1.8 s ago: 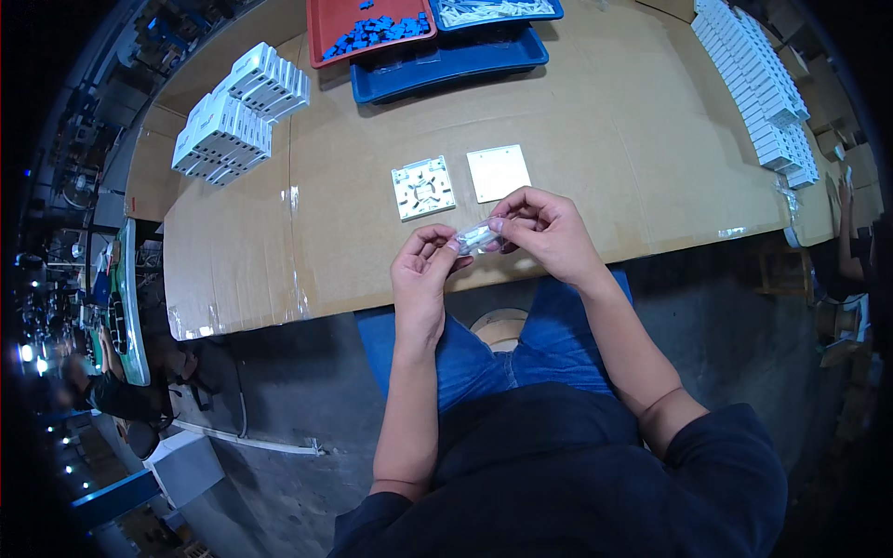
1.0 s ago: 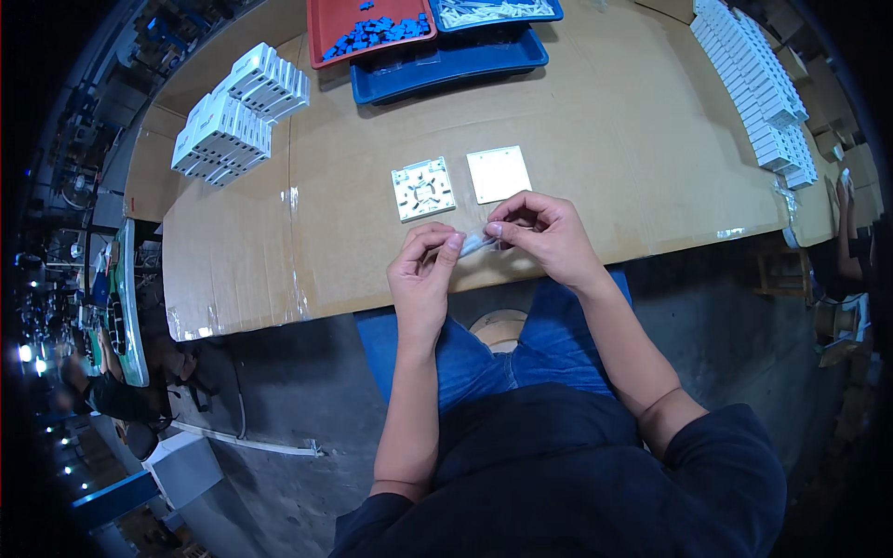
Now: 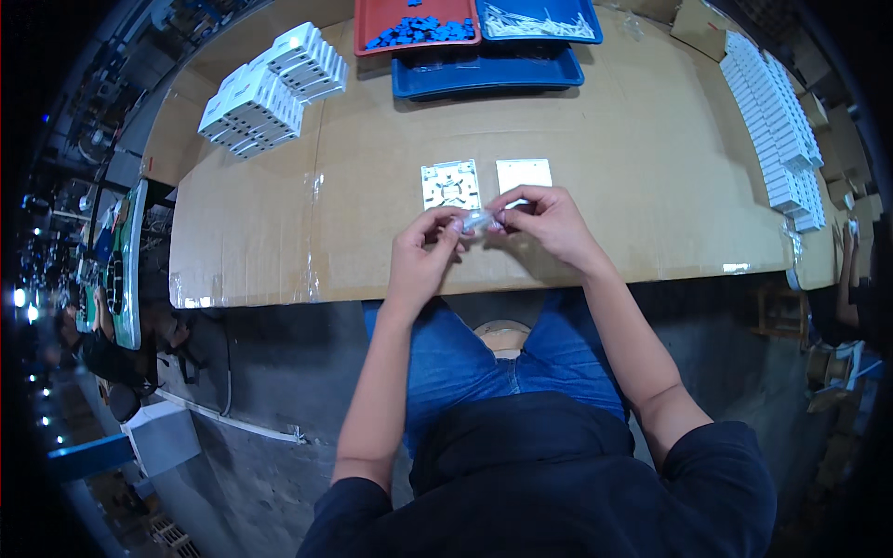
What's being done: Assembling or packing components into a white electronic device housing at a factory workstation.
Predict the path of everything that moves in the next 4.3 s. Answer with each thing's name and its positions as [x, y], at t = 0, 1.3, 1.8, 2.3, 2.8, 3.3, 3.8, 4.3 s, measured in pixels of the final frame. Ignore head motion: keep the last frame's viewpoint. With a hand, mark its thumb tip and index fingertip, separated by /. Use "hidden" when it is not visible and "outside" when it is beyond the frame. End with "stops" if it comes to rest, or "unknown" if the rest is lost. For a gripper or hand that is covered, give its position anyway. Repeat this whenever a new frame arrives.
small clear bag of screws and plugs: [477, 222] [454, 192] stops
small blue connector: hidden hidden hidden hidden hidden [390, 29] outside [469, 124]
left hand: [458, 224]/[464, 216] [444, 194]/[443, 187] [446, 223]/[446, 198] [453, 224]/[440, 185] [456, 224]/[433, 175] [457, 224]/[435, 175] [455, 225]/[432, 175] [459, 224]/[426, 172]
right hand: [502, 215]/[492, 210] [476, 198]/[470, 190] [478, 196]/[480, 194] [451, 114]/[455, 114] [398, 35]/[404, 28] [387, 34]/[394, 26] outside [467, 133]/[466, 116]

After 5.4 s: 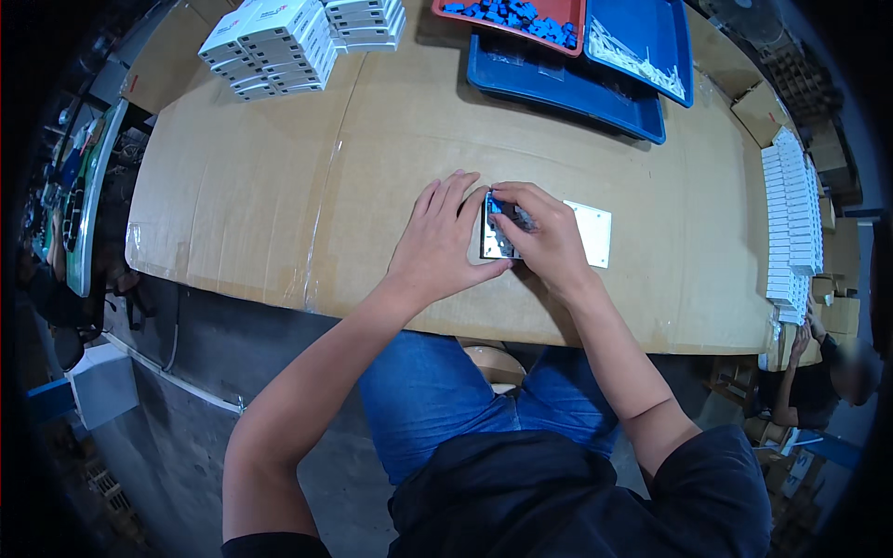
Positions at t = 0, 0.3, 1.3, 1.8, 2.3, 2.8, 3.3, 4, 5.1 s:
small clear bag of screws and plugs: hidden hidden [501, 204] [494, 224] [505, 287] [542, 319] [552, 330] [546, 332] [545, 316]
white square housing base: [508, 229] [508, 229] [501, 202] [496, 224] [506, 288] [540, 319] [552, 332] [547, 331] [545, 324]
white square lid with logo: [585, 234] [585, 234] [585, 234] [591, 242] [605, 239] [702, 260] [598, 302] [563, 320] [562, 309]
small blue connector: [495, 206] [497, 204] [508, 173] [500, 204] [529, 296] [558, 333] [570, 347] [567, 354] [565, 341]
right hand: [498, 217]/[499, 195] [502, 224]/[501, 199] [585, 267]/[587, 224] [609, 237]/[602, 232] [601, 252]/[607, 214] [738, 269]/[706, 216] [611, 294]/[584, 260] [562, 331]/[542, 298] [554, 291]/[549, 320]

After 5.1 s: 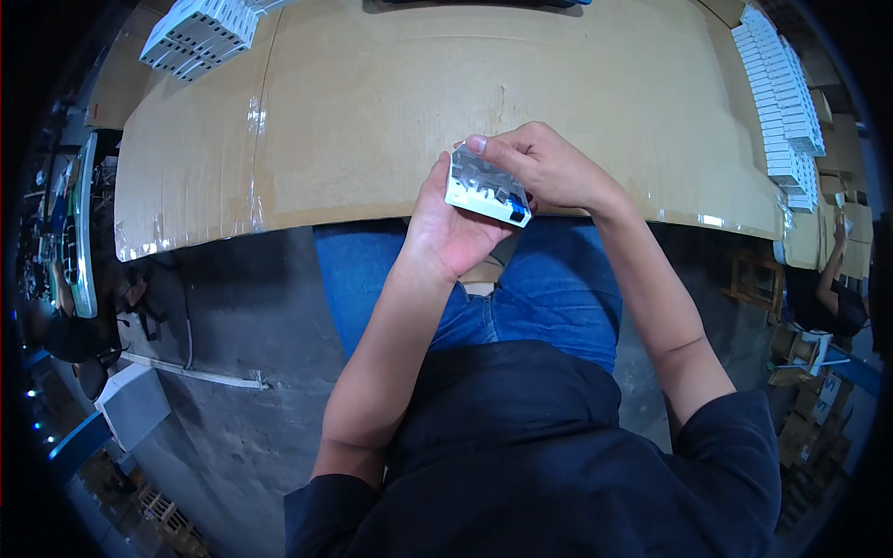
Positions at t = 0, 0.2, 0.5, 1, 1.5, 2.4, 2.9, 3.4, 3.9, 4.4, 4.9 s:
white square housing base: [486, 188] [486, 188] [487, 187] [484, 205] [487, 228] [481, 237] [473, 217] [487, 197] [452, 170] [489, 181] [491, 200]
white square lid with logo: [488, 159] [489, 159] [489, 159] [488, 182] [508, 227] [499, 237] [480, 222] [491, 216] [454, 176] [489, 198] [491, 216]
left hand: [454, 151]/[497, 147] [449, 153]/[498, 147] [452, 152]/[501, 146] [449, 158]/[491, 155] [458, 178]/[510, 179] [451, 183]/[512, 180] [476, 193]/[487, 158] [488, 225]/[487, 177] [419, 175]/[424, 141] [471, 211]/[458, 162] [484, 237]/[472, 178]
right hand: [470, 139]/[488, 183] [467, 141]/[485, 183] [466, 144]/[482, 180] [493, 187]/[476, 159] [507, 280]/[489, 188] [497, 299]/[474, 202] [527, 190]/[508, 126] [532, 200]/[512, 162] [489, 200]/[484, 161] [496, 215]/[496, 167] [507, 232]/[505, 186]

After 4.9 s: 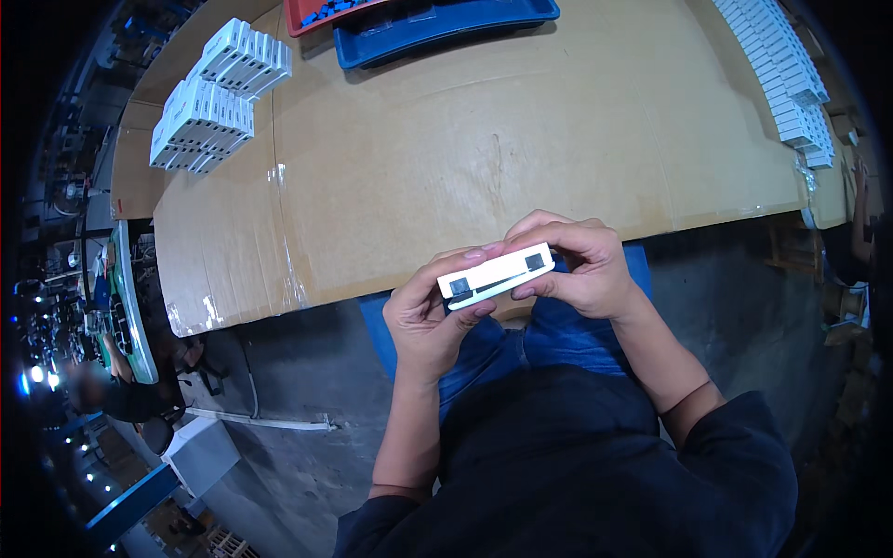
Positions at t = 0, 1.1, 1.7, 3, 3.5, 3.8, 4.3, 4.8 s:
white square housing base: [495, 271] [494, 267] [494, 267] [501, 235] [479, 247] [478, 255] [559, 212] [753, 181]
white square lid with logo: [498, 285] [497, 281] [497, 278] [502, 233] [480, 244] [480, 244] [568, 208] [755, 177]
left hand: [494, 305]/[475, 254] [492, 300]/[475, 253] [495, 297]/[472, 248] [435, 249]/[474, 228] [457, 251]/[514, 239] [466, 264]/[463, 227] [542, 280]/[531, 218] [577, 237]/[577, 195]
right hand: [516, 294]/[506, 256] [514, 293]/[503, 253] [513, 288]/[504, 251] [527, 211]/[521, 194] [510, 224]/[505, 222] [542, 211]/[519, 196] [535, 243]/[546, 178] [766, 186]/[761, 178]

